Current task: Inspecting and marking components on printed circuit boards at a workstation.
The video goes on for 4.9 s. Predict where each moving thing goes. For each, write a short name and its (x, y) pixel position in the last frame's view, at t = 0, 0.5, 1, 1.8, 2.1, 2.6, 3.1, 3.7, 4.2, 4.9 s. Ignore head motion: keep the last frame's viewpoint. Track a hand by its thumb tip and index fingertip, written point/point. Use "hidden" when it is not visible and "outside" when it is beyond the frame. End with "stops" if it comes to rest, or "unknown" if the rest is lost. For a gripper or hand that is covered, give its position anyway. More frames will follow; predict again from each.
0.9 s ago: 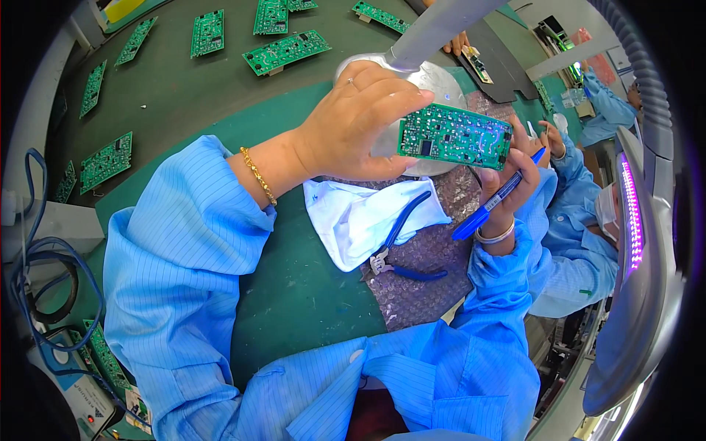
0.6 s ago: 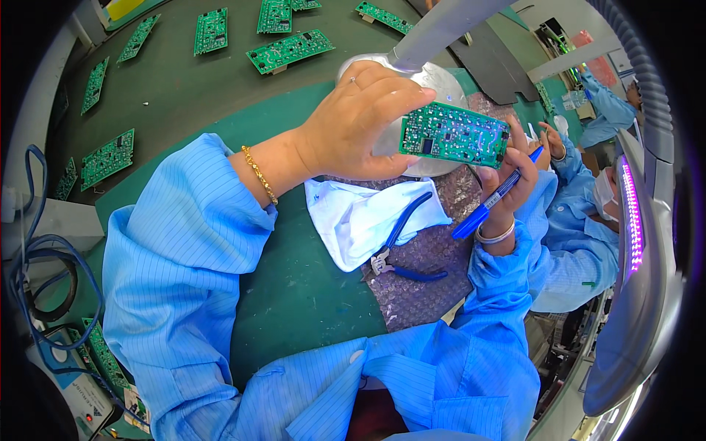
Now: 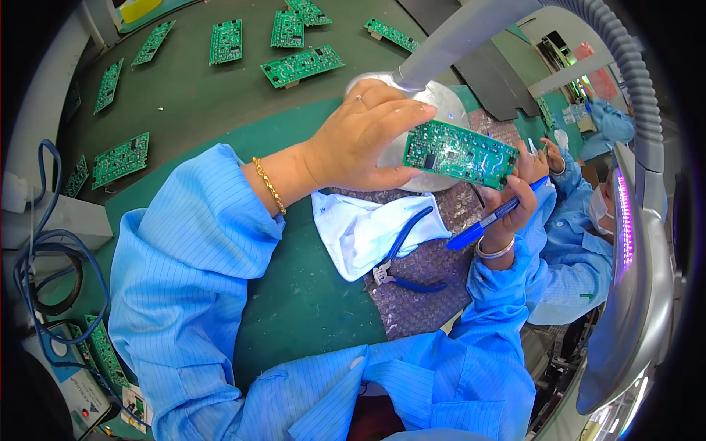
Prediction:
green and beige circuit board: (460, 154) (459, 156) (454, 162) (448, 163) (431, 130) (395, 128) (395, 127) (396, 129) (393, 128) (385, 130)
blue marker pen: (498, 214) (497, 216) (495, 219) (496, 222) (487, 200) (498, 177) (494, 179) (497, 147) (483, 128) (433, 114)
left hand: (403, 164)/(431, 113) (406, 170)/(436, 118) (405, 174)/(434, 126) (419, 173)/(424, 134) (415, 94)/(409, 140) (384, 82)/(378, 130) (388, 82)/(375, 132) (378, 78)/(373, 136) (365, 71)/(380, 126) (362, 72)/(377, 123)
right hand: (479, 190)/(511, 179) (474, 192)/(509, 182) (469, 195)/(508, 183) (470, 199)/(508, 176) (471, 177)/(487, 147) (498, 154)/(464, 144) (483, 156)/(460, 151) (485, 119)/(463, 128) (441, 90)/(438, 113) (375, 99)/(389, 112)

